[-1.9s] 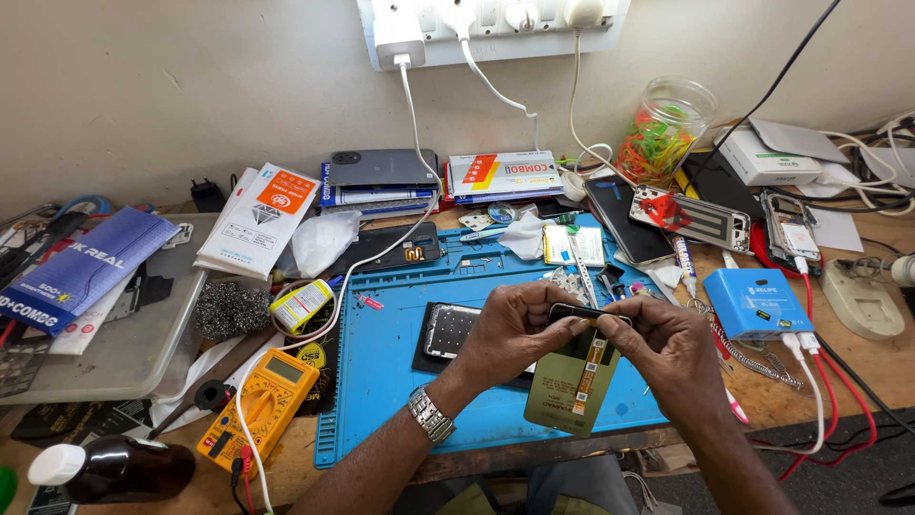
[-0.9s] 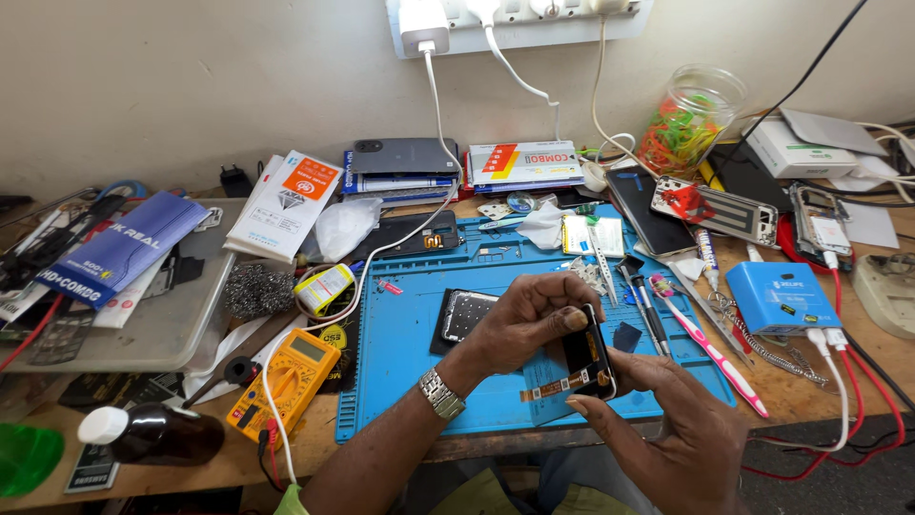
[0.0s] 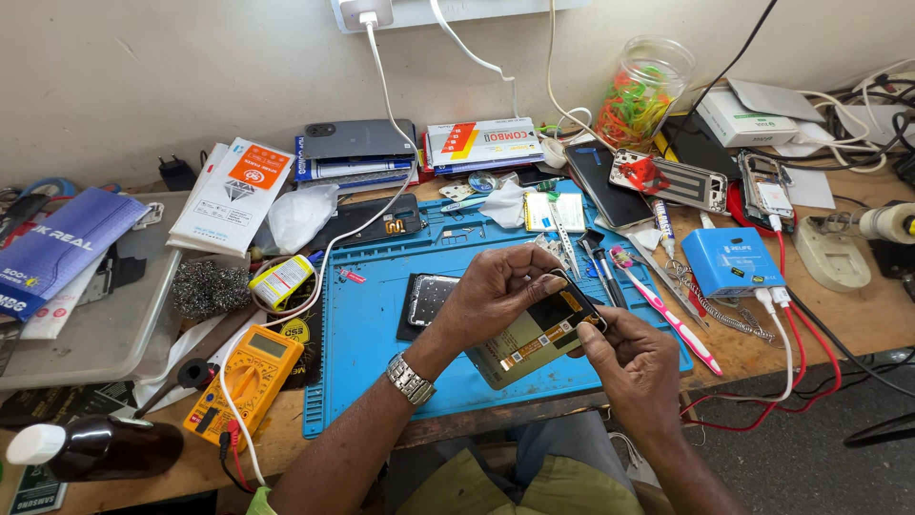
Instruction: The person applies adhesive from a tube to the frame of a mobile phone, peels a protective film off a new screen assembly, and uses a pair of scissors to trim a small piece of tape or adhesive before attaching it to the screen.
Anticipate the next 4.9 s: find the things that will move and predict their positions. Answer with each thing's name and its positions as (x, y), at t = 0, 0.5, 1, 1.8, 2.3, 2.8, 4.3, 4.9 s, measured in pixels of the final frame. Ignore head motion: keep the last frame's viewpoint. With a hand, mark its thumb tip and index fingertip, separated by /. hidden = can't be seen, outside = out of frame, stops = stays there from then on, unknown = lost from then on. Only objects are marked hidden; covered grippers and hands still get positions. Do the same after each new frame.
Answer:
phone screen assembly with orange flex cable: (532, 336) (538, 338) (378, 272) (344, 283) (341, 286) (349, 289) (459, 298) (456, 314)
silver and black phone frame: (433, 302) (433, 302) (433, 302) (471, 306) (464, 273) (496, 234) (508, 208) (508, 208)
left hand: (560, 284)/(563, 278) (560, 292)/(566, 281) (420, 224)/(415, 218) (377, 239)/(376, 239) (382, 237)/(380, 239) (388, 247)/(389, 254) (456, 328)/(469, 272) (356, 277)/(353, 254)
right hand: (584, 331)/(578, 311) (574, 347)/(577, 326) (531, 358)/(539, 264) (517, 347)/(484, 247) (520, 298)/(472, 218) (552, 267)/(522, 172) (514, 327)/(513, 312) (617, 336)/(605, 323)

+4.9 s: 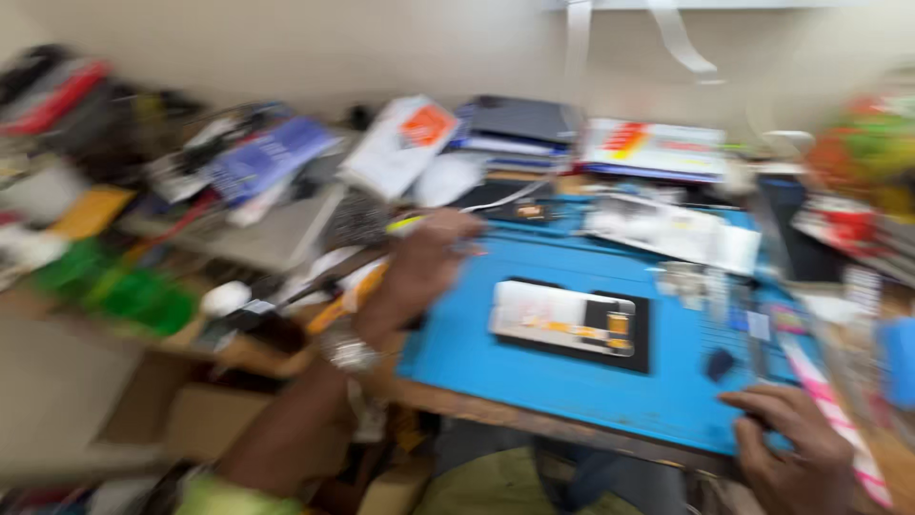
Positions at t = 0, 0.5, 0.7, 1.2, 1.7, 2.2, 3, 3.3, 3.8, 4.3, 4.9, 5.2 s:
thin roll of red tape: hidden hidden hidden (395, 229) (335, 213) (493, 424) (554, 403) (560, 396) (557, 406) (558, 405) (548, 414) (547, 402)
yellow adhesive tube: (417, 230) (417, 230) (417, 230) (419, 214) (400, 249) stops
left hand: (475, 249)/(481, 226) (418, 275)/(416, 263) (409, 261)/(406, 252) (412, 230)/(411, 228) (291, 210)/(312, 214) (477, 381)/(490, 385) (537, 379)/(549, 360) (542, 371)/(547, 349) (537, 384)/(557, 365) (538, 383)/(562, 371) (549, 385)/(561, 370) (573, 447)/(561, 348)
right hand: (738, 409)/(727, 389) (774, 281)/(763, 271) (699, 336)/(698, 319) (689, 365)/(690, 348) (706, 381)/(711, 362) (547, 502)/(535, 457) (588, 444)/(570, 435) (594, 441)/(576, 429) (589, 442)/(570, 429) (586, 440)/(568, 429) (588, 435)/(577, 415) (596, 409)/(580, 398)

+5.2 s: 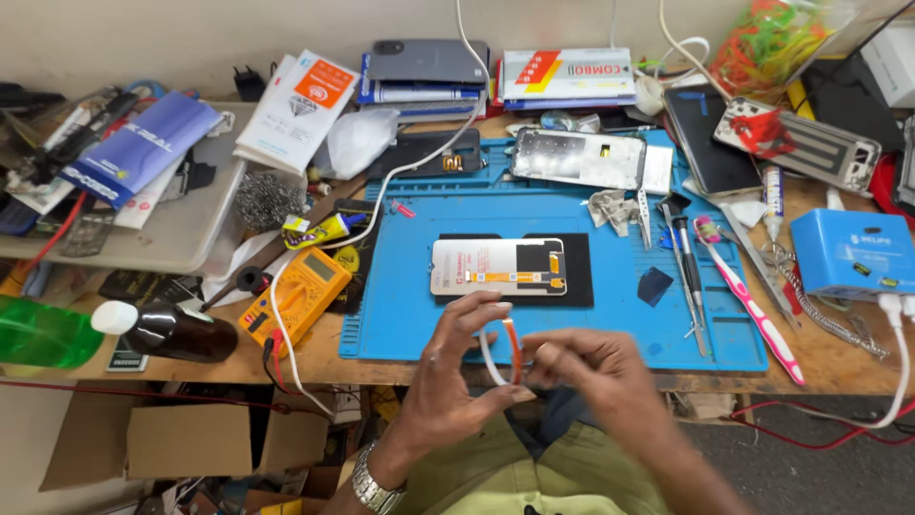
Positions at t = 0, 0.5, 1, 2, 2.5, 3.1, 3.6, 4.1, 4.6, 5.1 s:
phone screen assembly with orange flex cable: (497, 266) (509, 266) (512, 251) stops
thin roll of red tape: (502, 352) (465, 321) (494, 275) (504, 304) (504, 301) (504, 307) (501, 316) hidden hidden hidden
left hand: (530, 389)/(505, 298) (429, 317)/(449, 283) (510, 298)/(483, 228) (538, 345)/(508, 266) (537, 344)/(508, 262) (534, 338)/(511, 260) (520, 341)/(518, 295) (482, 338)/(492, 321) (495, 340)/(488, 335) (502, 342)/(495, 333)
right hand: (549, 348)/(534, 340) (582, 242)/(564, 218) (598, 293)/(592, 261) (538, 322)/(527, 258) (549, 300)/(537, 245) (553, 294)/(558, 230) (552, 296)/(553, 258) (551, 299)/(560, 254) (574, 295)/(586, 255) (574, 296)/(584, 260)

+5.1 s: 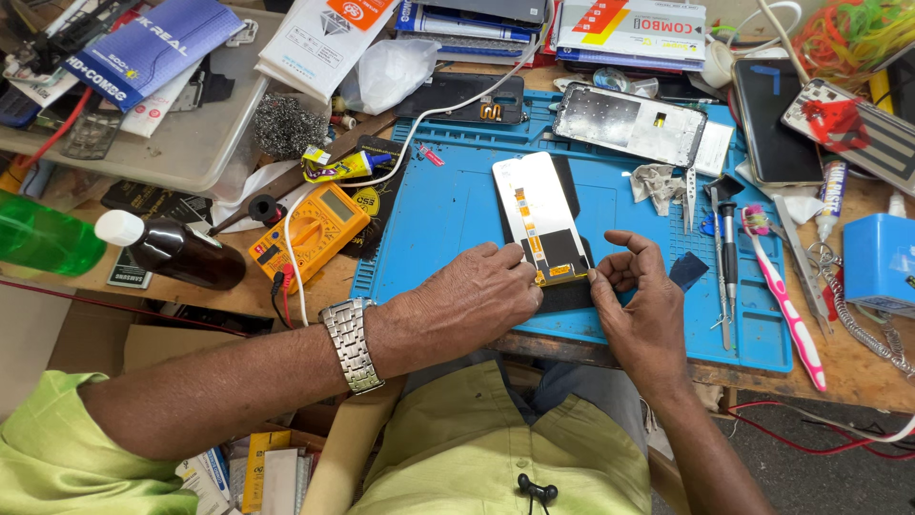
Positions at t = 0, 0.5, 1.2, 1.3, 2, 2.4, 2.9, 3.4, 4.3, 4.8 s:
left hand: (513, 312)/(507, 302) (514, 316)/(511, 303) (513, 313)/(513, 301) (513, 313)/(511, 302) (509, 317)/(511, 304) (511, 316)/(513, 303) (513, 319)/(513, 307) (522, 315)/(520, 304) (501, 307)/(512, 301) (480, 292)/(507, 287)
right hand: (593, 275)/(609, 240) (594, 276)/(609, 241) (597, 280)/(613, 240) (596, 279)/(612, 239) (592, 282)/(608, 241) (593, 280)/(611, 239) (592, 279)/(614, 234) (592, 272)/(593, 243) (754, 278)/(758, 242) (872, 353)/(876, 329)

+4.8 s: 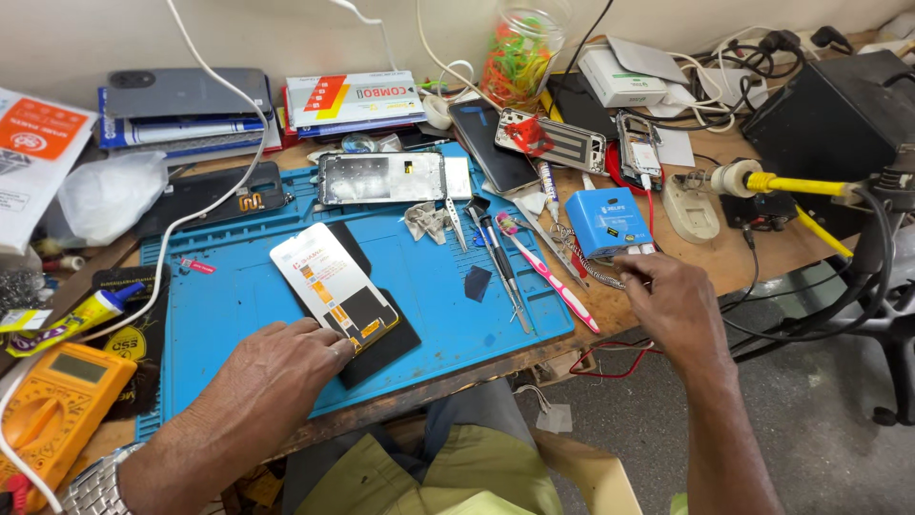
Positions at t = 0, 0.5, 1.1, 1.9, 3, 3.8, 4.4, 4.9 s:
small steel scissors: (549, 235) (549, 235) (549, 235) (549, 235) hidden (562, 178) (477, 333) (502, 356)
black and silver screwdriver: (499, 257) (499, 257) (495, 239) (513, 242) stops
pink and white toothbrush: (548, 272) (548, 272) (548, 272) (548, 272) (551, 254) (545, 246) stops
left hand: (321, 372)/(348, 353) (326, 365)/(343, 353) (343, 362)/(353, 351) (329, 379)/(346, 360) (350, 366)/(360, 343) (354, 344)/(358, 337) (360, 332)/(366, 330) (373, 317)/(370, 322)
right hand: (626, 277)/(621, 258) (558, 236)/(550, 221) (518, 258)/(516, 233) (602, 267)/(601, 244) (528, 203)/(529, 187) (567, 181)/(563, 177) (516, 330)/(500, 312) (529, 359)/(500, 341)

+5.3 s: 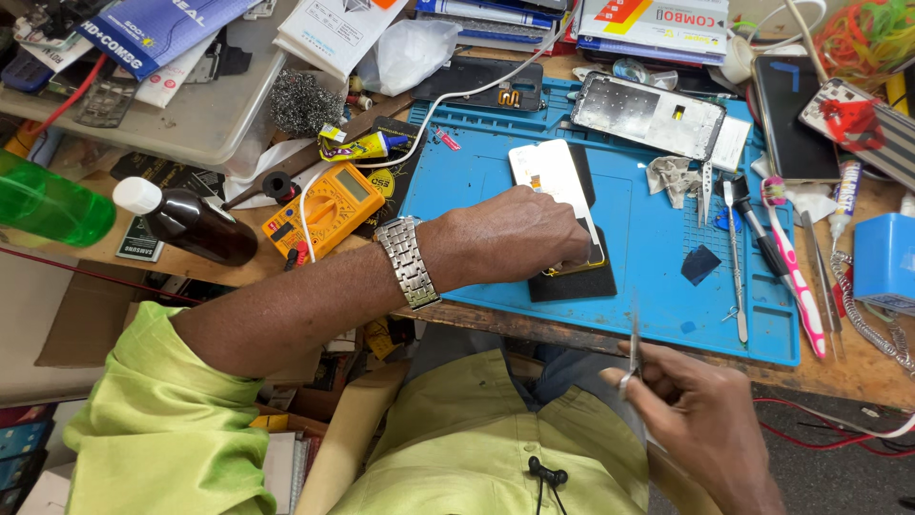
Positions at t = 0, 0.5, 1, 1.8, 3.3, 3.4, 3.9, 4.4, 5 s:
small steel scissors: (633, 365) (567, 302) (568, 295) (569, 292) (658, 321) (657, 321) (647, 316) (655, 326) (609, 304)
left hand: (561, 251)/(560, 253) (560, 253)/(564, 259) (563, 251)/(570, 257) (565, 250)/(569, 256) (500, 298)/(552, 270) (499, 301)/(546, 273) (548, 248)/(594, 251) (594, 270)/(590, 263) (598, 263)/(594, 261)
right hand: (614, 383)/(626, 367) (564, 359)/(618, 359) (569, 348)/(625, 349) (574, 342)/(624, 341) (635, 342)/(649, 323) (634, 342)/(648, 326) (623, 336)/(638, 320) (628, 352)/(646, 336) (604, 357)/(639, 359)

